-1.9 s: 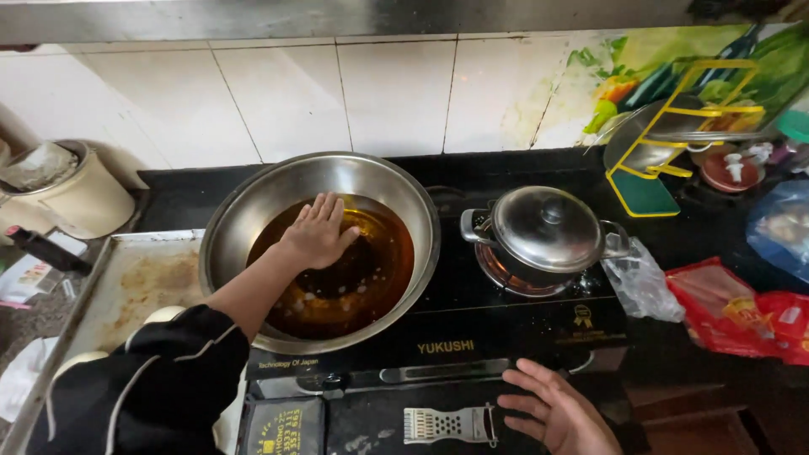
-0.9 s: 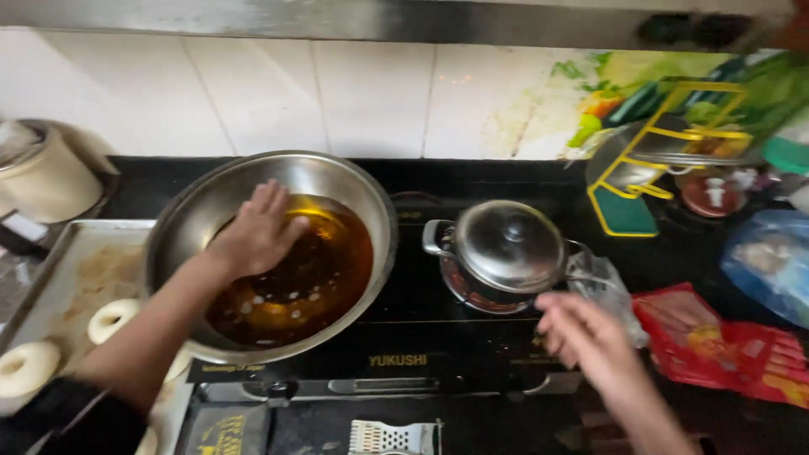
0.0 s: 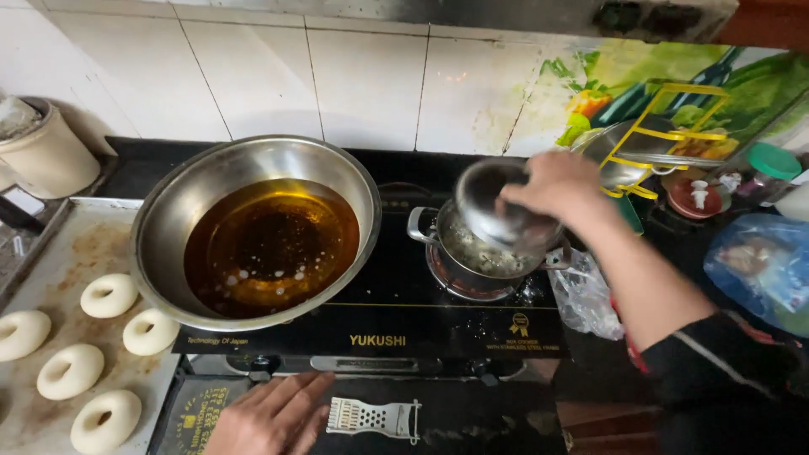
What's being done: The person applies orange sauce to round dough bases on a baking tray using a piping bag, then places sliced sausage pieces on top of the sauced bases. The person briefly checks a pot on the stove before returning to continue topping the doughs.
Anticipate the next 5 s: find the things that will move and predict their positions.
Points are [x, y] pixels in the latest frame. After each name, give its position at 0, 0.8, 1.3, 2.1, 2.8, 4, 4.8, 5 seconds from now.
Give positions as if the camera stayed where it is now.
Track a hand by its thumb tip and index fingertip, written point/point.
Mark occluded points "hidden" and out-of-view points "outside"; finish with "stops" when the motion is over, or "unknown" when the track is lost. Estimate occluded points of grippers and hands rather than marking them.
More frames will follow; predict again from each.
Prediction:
steel pot lid with black knob: [503, 207] [490, 232] [483, 234] [489, 238] [489, 238] hidden hidden hidden
left hand: [331, 409]/[335, 377] [320, 439]/[324, 411] [316, 448]/[320, 419] outside/[330, 443] outside unknown
right hand: [495, 189]/[529, 196] [479, 221]/[505, 207] [475, 221]/[499, 208] [515, 251]/[519, 237] [373, 419]/[378, 415] outside outside outside

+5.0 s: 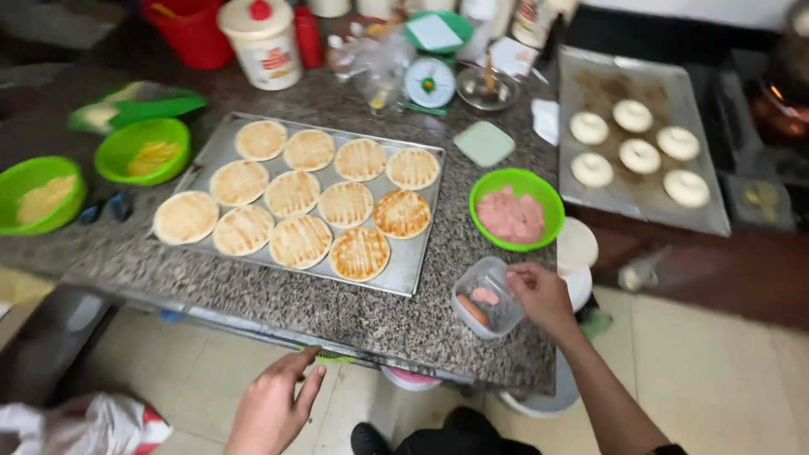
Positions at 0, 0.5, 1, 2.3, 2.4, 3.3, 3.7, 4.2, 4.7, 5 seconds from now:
clear plastic container: [489, 298] [489, 298] [489, 298] [502, 295] [500, 297] [500, 291] [424, 201] [308, 86] stops
left hand: [321, 370]/[321, 345] [350, 283]/[354, 265] [426, 251]/[432, 244] [474, 287]/[459, 288] [472, 289]/[459, 290] [468, 278]/[454, 291] [394, 199]/[409, 206] [286, 90]/[285, 102] [290, 88]/[285, 106] [355, 146]/[362, 145]
right hand: [510, 273]/[508, 268] [470, 290]/[488, 301] [490, 287]/[505, 299] [475, 302]/[484, 303] [472, 302]/[483, 304] [465, 291]/[486, 303] [497, 210]/[496, 219] [470, 232]/[456, 249] [433, 211]/[431, 211] [413, 191]/[411, 197]

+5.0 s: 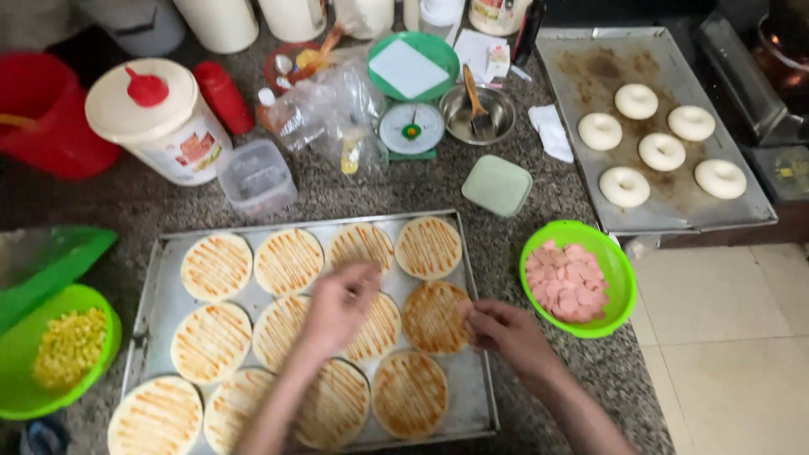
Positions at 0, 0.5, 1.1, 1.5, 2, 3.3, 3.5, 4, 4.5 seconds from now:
pink sausage slice: hidden hidden hidden hidden hidden hidden hidden [471, 320] [439, 300]
left hand: [372, 277]/[377, 267] [453, 326]/[448, 326] [444, 290]/[440, 297] [436, 291]/[428, 296] [434, 281]/[430, 290] [442, 300]/[435, 304] [439, 299]/[432, 303] [457, 306]/[449, 308] [437, 318]/[434, 324]
right hand: [466, 313]/[463, 317] [461, 329]/[456, 328] [489, 317]/[482, 307] [489, 318]/[481, 309] [480, 321]/[476, 312] [487, 314]/[477, 308] [486, 317]/[478, 316] [479, 316]/[470, 314] [492, 324]/[473, 314]

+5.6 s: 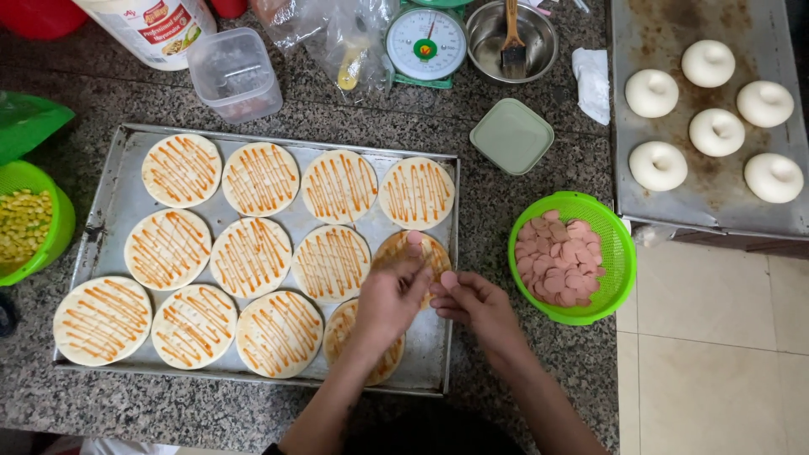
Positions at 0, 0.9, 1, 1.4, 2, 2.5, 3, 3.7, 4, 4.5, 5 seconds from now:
green colander of sausage slices: [571, 258] [571, 258] [571, 258] [571, 258] [571, 258] [571, 258] [571, 258] [571, 258] [546, 327] [541, 321] [552, 329]
pink sausage slice: [449, 279] [415, 264] stops
left hand: [434, 273]/[426, 272] [415, 282]/[407, 286] [415, 282]/[405, 285] [418, 281]/[408, 285] [401, 294]/[398, 296] [414, 295]/[406, 297] [415, 289]/[404, 291] [427, 306]/[413, 314] [435, 320]/[427, 314] [444, 328]/[437, 327] [426, 334]/[425, 327]
right hand: [448, 282]/[439, 279] [450, 296]/[447, 291] [451, 296]/[448, 289] [445, 298]/[444, 292] [447, 305]/[447, 292] [452, 305]/[448, 298] [481, 288]/[476, 281] [521, 351]/[516, 343] [590, 327]/[585, 305] [591, 345]/[585, 343] [572, 350]/[571, 342]

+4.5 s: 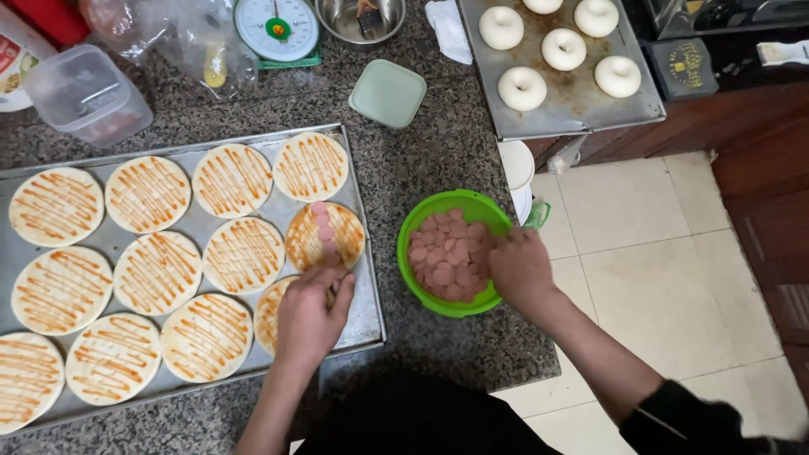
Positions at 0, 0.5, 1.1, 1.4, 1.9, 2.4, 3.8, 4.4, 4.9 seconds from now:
pink sausage slice: hidden [475, 260] [367, 274] [347, 273] [340, 279] [338, 270] stops
left hand: [353, 277]/[348, 279] [333, 285]/[334, 281] [352, 279]/[346, 268] [341, 287]/[341, 287] [332, 283]/[335, 287] [333, 272]/[330, 280] [327, 272]/[320, 279] [347, 273]/[344, 271] [353, 288]/[350, 291]
right hand: [501, 259]/[498, 260] [478, 265]/[477, 258] [369, 268]/[369, 253] [353, 271]/[351, 261] [345, 284]/[348, 281] [338, 267]/[350, 274] [393, 243]/[398, 257] [451, 257]/[456, 231] [449, 256]/[459, 231]

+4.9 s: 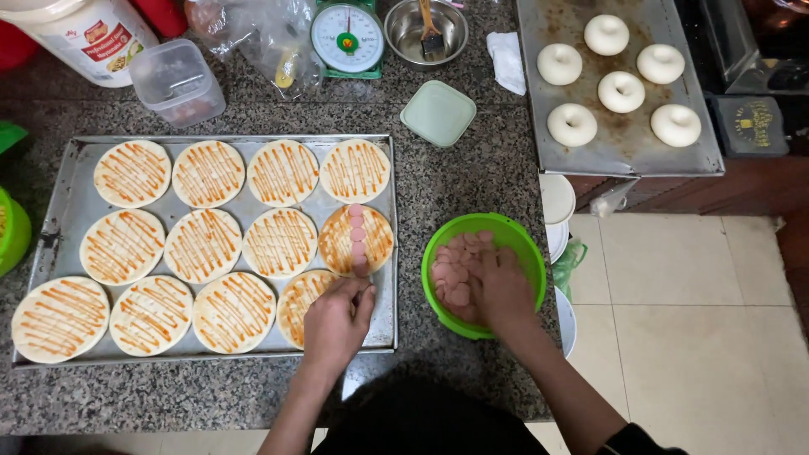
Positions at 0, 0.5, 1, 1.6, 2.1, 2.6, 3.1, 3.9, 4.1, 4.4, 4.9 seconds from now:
pink sausage slice: hidden hidden [458, 274] [352, 252] [334, 212] stops
pink sausage slice: hidden hidden hidden hidden [374, 229] [371, 228] [352, 223] [330, 223] [332, 224] [331, 223] hidden
pink sausage slice: hidden hidden hidden hidden hidden hidden hidden [365, 229] [364, 230] [357, 231] [341, 229]
left hand: [373, 290]/[369, 292] [375, 292]/[375, 291] [426, 271]/[426, 259] [344, 249]/[345, 244] [331, 214]/[334, 219] [337, 213]/[331, 216] [344, 221]/[343, 212] [327, 224]/[323, 229] [328, 225]/[323, 229] [327, 222]/[321, 227] [328, 218]/[331, 217]
right hand: [471, 276]/[485, 253] [494, 273]/[496, 271] [472, 265]/[466, 266] [359, 246]/[357, 240] [378, 227]/[378, 224] [375, 227]/[374, 227] [364, 227]/[363, 230] [369, 227]/[368, 231] [368, 227]/[369, 232] [360, 226]/[361, 232] [352, 228]/[350, 239]

